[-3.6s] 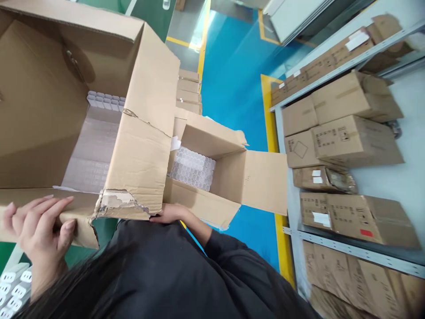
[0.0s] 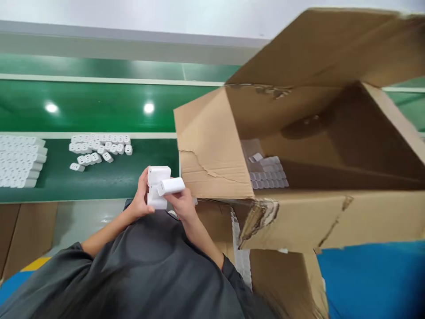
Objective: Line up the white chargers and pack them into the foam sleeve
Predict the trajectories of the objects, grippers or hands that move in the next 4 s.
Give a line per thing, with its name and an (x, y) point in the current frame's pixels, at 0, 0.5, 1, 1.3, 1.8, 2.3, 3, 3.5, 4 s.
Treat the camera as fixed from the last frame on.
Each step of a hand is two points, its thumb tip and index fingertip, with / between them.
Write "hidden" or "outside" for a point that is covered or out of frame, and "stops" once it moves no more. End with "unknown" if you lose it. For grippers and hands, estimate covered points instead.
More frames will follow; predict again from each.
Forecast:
bunch of white chargers: (163, 187) (131, 173) (127, 171) (132, 167) (130, 170) (134, 166) (132, 173) (138, 174) (140, 172)
left hand: (150, 208)/(146, 168) (131, 183)/(127, 169) (125, 180)/(123, 173) (120, 180)/(118, 174) (120, 182)/(113, 168) (119, 180)/(111, 168) (123, 180)/(124, 173) (133, 180)/(133, 170) (138, 179)/(137, 171)
right hand: (161, 196)/(165, 186) (133, 173)/(133, 169) (131, 172)/(131, 168) (135, 169)/(136, 165) (134, 171)/(135, 168) (136, 166)/(137, 165) (134, 174)/(134, 172) (142, 171)/(138, 171) (142, 167)/(140, 171)

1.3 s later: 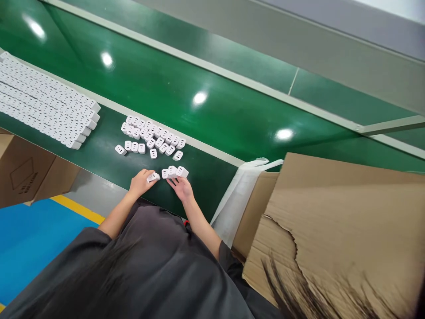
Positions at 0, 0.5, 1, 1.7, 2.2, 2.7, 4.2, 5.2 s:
bunch of white chargers: (173, 173) (169, 174) (176, 173) (171, 180) (176, 183) (179, 182) (177, 181) (169, 174)
left hand: (155, 180)/(155, 172) (154, 181)/(153, 163) (154, 180)/(152, 164) (159, 182)/(161, 175) (168, 187)/(173, 176) (174, 189)/(177, 179) (171, 186)/(175, 173) (153, 174)/(159, 161)
right hand: (176, 177)/(178, 173) (174, 179)/(176, 175) (179, 174)/(179, 173) (173, 183)/(172, 179) (182, 182)/(177, 180) (184, 179)/(178, 180) (182, 190)/(181, 171) (166, 177)/(168, 168)

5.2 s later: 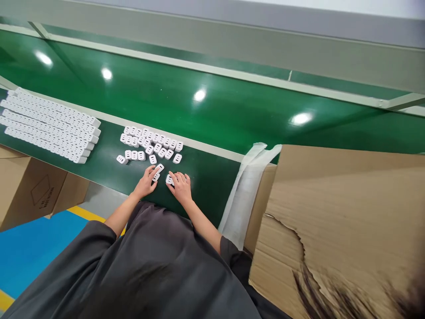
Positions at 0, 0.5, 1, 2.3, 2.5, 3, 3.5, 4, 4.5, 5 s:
large torn cardboard box: (349, 235) (349, 235) (349, 235) (349, 235) (349, 235) (349, 235) outside outside (413, 272) (420, 267)
bunch of white chargers: (171, 179) (166, 167) (162, 162) (166, 155) (166, 155) (166, 155) (166, 155) (166, 155) hidden hidden
white charger: (155, 177) (156, 174) (156, 174) (162, 172) (165, 173) (181, 157) stops
left hand: (155, 181)/(159, 167) (150, 156)/(153, 155) (139, 161)/(130, 149) (161, 177)/(162, 170) (165, 179)/(165, 172) (172, 179)/(170, 173) outside outside outside/(388, 317) outside
right hand: (168, 182)/(169, 172) (167, 165)/(169, 159) (155, 165)/(156, 158) (170, 166)/(178, 158) (171, 172)/(177, 166) (185, 173)/(191, 163) outside/(243, 316) outside unknown

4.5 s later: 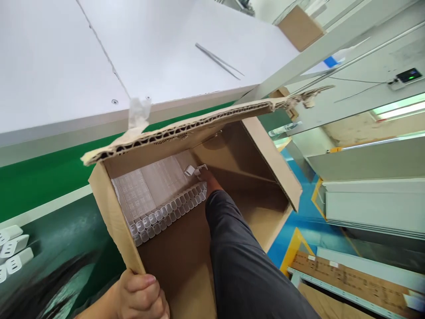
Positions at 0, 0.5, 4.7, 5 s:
large torn cardboard box: (189, 204) (187, 207) (174, 188) (174, 188)
pair of white chargers: hidden (203, 167) outside (55, 309)
left hand: (151, 294)/(163, 301) outside/(161, 301) outside (12, 316)/outside

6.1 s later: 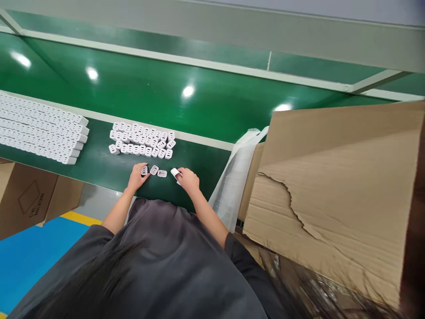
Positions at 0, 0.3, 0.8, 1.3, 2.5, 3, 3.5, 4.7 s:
handful of white chargers: (145, 170) (148, 171) (150, 174) (150, 178) (150, 187) (153, 188) (157, 189) (134, 183)
pair of white chargers: (175, 174) (169, 172) (178, 178) (171, 174) (167, 176) (161, 173) stops
left hand: (149, 173)/(147, 164) (150, 177)/(154, 161) (151, 177)/(154, 167) (149, 182)/(154, 177) (154, 192)/(152, 181) (158, 194)/(153, 182) (160, 193)/(158, 182) (135, 183)/(137, 175)
right hand: (177, 173)/(177, 172) (168, 169)/(168, 171) (182, 180)/(177, 170) (179, 180)/(170, 178) (169, 187)/(166, 178) (167, 192)/(162, 185) (164, 192)/(159, 185) (140, 182)/(138, 174)

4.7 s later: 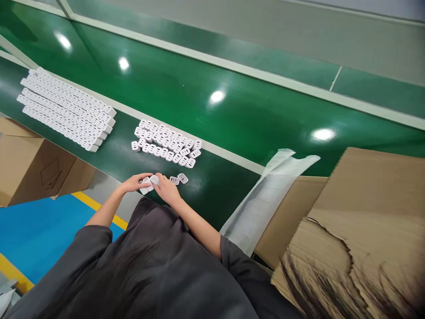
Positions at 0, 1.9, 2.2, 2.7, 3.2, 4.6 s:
handful of white chargers: (149, 183) (139, 170) (140, 162) (143, 159) (141, 154) (141, 154)
right hand: (155, 184)/(155, 175) (138, 176)/(137, 166) (141, 168)/(143, 157) (149, 168)/(147, 158) (184, 182)/(176, 173) (175, 187)/(179, 180)

